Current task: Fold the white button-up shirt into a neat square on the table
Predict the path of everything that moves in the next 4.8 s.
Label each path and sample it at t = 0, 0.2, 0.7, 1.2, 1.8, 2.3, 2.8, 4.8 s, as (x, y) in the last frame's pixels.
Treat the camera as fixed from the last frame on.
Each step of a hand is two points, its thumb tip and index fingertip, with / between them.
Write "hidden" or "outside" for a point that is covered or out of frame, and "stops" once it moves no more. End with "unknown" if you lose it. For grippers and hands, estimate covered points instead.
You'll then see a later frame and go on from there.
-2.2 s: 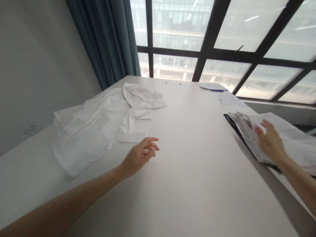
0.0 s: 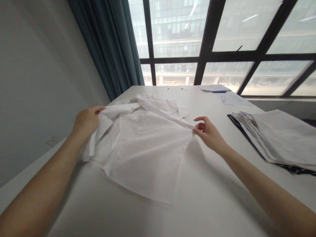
white button-up shirt: (143, 145) (158, 151) (160, 151) (159, 147) (161, 149) (164, 149) (165, 150) (166, 151)
left hand: (99, 113)/(104, 109) (80, 111)/(84, 107) (128, 118)/(127, 114) (139, 126)/(137, 120) (139, 126)/(137, 120) (137, 126)/(138, 121) (135, 140)/(137, 136) (118, 152)/(119, 146)
right hand: (193, 129)/(194, 122) (217, 129)/(217, 123) (179, 122)/(175, 119) (184, 108)/(176, 108) (231, 126)/(227, 125) (208, 136)/(206, 128) (219, 150)/(216, 139) (229, 152)/(226, 149)

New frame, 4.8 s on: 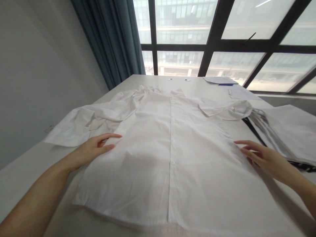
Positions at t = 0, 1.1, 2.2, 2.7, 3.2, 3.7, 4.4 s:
left hand: (117, 144)/(118, 137) (165, 144)/(167, 132) (166, 121)/(164, 114) (173, 124)/(172, 116) (177, 128)/(175, 118) (176, 128)/(175, 118) (149, 114)/(149, 108)
right hand: (239, 148)/(234, 144) (189, 143)/(183, 133) (184, 164)/(173, 161) (184, 132)/(179, 125) (196, 117)/(196, 112) (188, 122)/(184, 117) (188, 122)/(185, 116)

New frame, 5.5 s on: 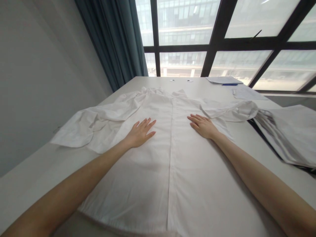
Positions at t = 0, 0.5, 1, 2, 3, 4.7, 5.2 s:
white button-up shirt: (171, 147) (170, 147) (171, 147) (171, 148) (173, 144) (173, 141) (173, 140)
left hand: (154, 132)/(155, 121) (133, 128)/(130, 119) (125, 126)/(121, 124) (168, 127)/(169, 122) (175, 116)/(177, 110) (163, 103)/(164, 100) (163, 102)/(163, 98)

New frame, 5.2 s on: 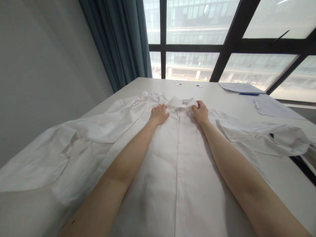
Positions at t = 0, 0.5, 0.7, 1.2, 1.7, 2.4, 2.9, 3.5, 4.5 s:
left hand: (168, 113)/(168, 108) (170, 114)/(171, 109) (171, 114)/(173, 109) (170, 111)/(171, 108) (170, 110)/(172, 105) (168, 113)/(173, 107) (167, 113)/(172, 108) (173, 117)/(178, 112) (174, 114)/(177, 110)
right hand: (193, 107)/(194, 102) (197, 104)/(197, 102) (198, 103)/(198, 101) (199, 102)/(198, 101) (197, 107)/(197, 107) (198, 109)/(196, 109) (198, 112)/(195, 105) (184, 113)/(181, 108) (190, 116)/(181, 114)

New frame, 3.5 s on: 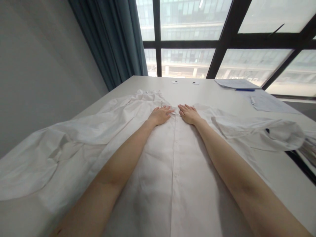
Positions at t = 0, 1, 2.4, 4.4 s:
left hand: (169, 115)/(174, 111) (170, 112)/(173, 108) (172, 114)/(172, 108) (155, 108)/(155, 108)
right hand: (180, 111)/(177, 106) (186, 114)/(177, 112) (186, 113)/(186, 107) (211, 110)/(208, 109)

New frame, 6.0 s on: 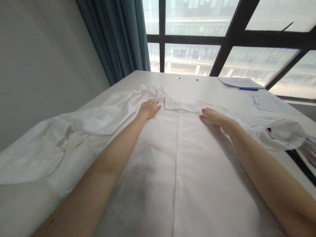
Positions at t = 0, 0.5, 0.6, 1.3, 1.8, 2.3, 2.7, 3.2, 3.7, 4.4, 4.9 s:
white button-up shirt: (177, 159) (176, 162) (176, 162) (176, 166) (175, 173) (176, 179) (176, 182) (176, 178) (176, 180) (177, 207) (175, 186)
left hand: (160, 106)/(159, 102) (153, 104)/(157, 102) (156, 105)/(160, 102) (151, 122)/(149, 113) (161, 152)/(163, 136) (155, 159)/(157, 143) (188, 222)/(195, 189) outside/(203, 211) (187, 215)/(195, 187) (163, 199)/(170, 162) (122, 198)/(135, 182)

